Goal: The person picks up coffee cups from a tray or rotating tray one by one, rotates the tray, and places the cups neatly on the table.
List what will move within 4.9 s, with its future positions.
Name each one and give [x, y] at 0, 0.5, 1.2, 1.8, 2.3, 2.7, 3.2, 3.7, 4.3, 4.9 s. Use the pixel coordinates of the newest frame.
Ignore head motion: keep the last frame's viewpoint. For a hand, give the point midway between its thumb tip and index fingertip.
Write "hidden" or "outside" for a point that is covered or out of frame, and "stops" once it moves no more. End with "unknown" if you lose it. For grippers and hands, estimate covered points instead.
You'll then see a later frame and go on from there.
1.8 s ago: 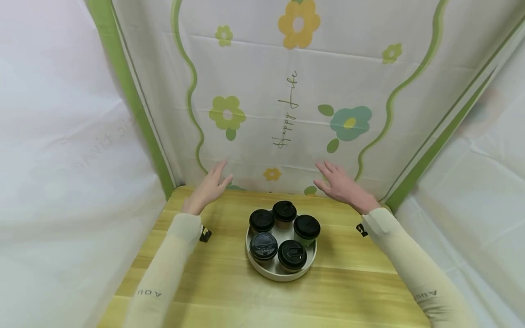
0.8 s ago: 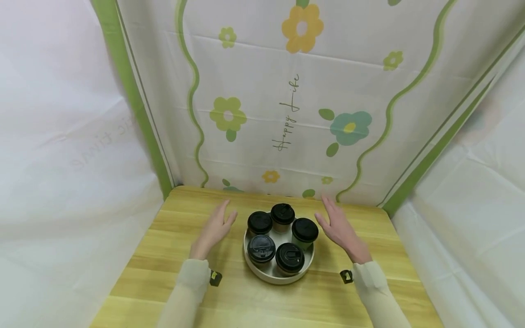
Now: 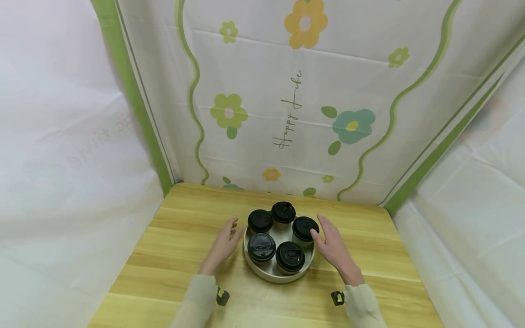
brown paper coffee cup with black lid: [289, 259] [289, 259] [289, 259] [287, 257] [287, 257] [287, 257] [287, 257] [288, 256] [289, 252] [297, 239]
left hand: [239, 224] [240, 230] [242, 235] [242, 238] [243, 240] stops
right hand: [316, 224] [311, 234] [297, 247] [285, 256] [282, 256] [282, 257] [282, 257] [283, 254] [284, 250] [293, 233]

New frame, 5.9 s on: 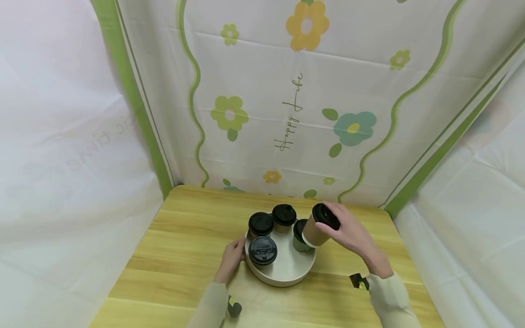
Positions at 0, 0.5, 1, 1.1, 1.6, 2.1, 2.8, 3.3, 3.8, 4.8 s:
brown paper coffee cup with black lid: [320, 225] [335, 216] [348, 215] [352, 216] [360, 221] [360, 230] [368, 237] [373, 241] stops
right hand: [321, 215] [339, 205] [355, 204] [359, 204] [368, 208] [366, 217] [375, 225] [381, 230] [381, 233] [377, 236]

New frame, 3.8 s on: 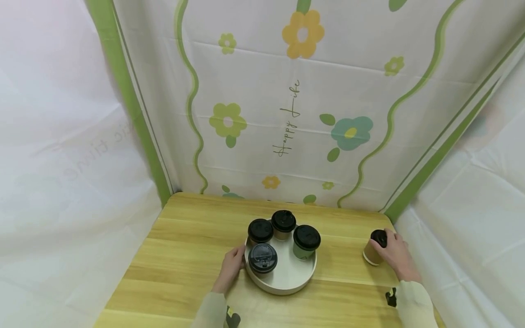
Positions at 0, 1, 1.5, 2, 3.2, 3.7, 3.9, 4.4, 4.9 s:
right hand: [381, 237] [377, 240] [378, 242] [375, 242] [383, 232] [379, 220] [376, 219] [371, 214] [356, 221]

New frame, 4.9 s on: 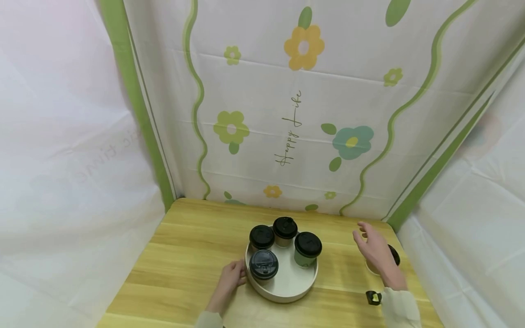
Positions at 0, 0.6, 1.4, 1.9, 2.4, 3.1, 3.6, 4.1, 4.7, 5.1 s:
right hand: [358, 228] [343, 234] [329, 252] [323, 257] [319, 258] [318, 260] stops

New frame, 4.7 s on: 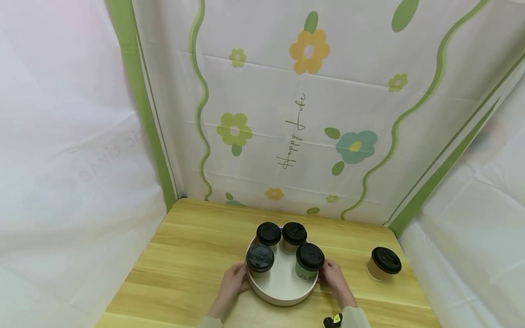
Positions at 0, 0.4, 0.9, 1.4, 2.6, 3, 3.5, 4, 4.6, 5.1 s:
left hand: [245, 269] [245, 262] [243, 264] [244, 269] [246, 257] stops
right hand: [318, 264] [318, 266] [320, 267] [319, 265] [318, 266] [319, 265] [336, 245] [331, 237] [315, 243] [296, 256]

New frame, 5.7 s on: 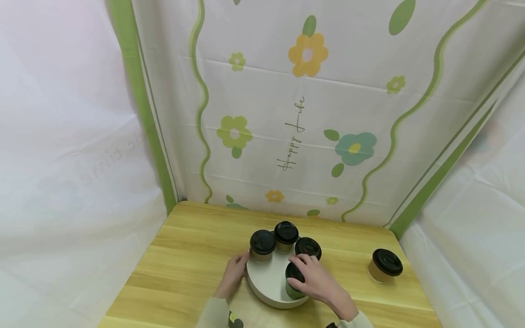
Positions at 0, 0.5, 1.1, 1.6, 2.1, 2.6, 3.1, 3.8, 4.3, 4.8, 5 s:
green paper coffee cup with black lid: [298, 279] [298, 279] [297, 278] [296, 275] [299, 268] [309, 257] [329, 245] [347, 241] [354, 244] [354, 249] [353, 251]
right hand: [288, 272] [288, 276] [287, 276] [287, 272] [292, 261] [305, 248] [330, 233] [351, 229] [360, 230] [362, 235] [359, 238]

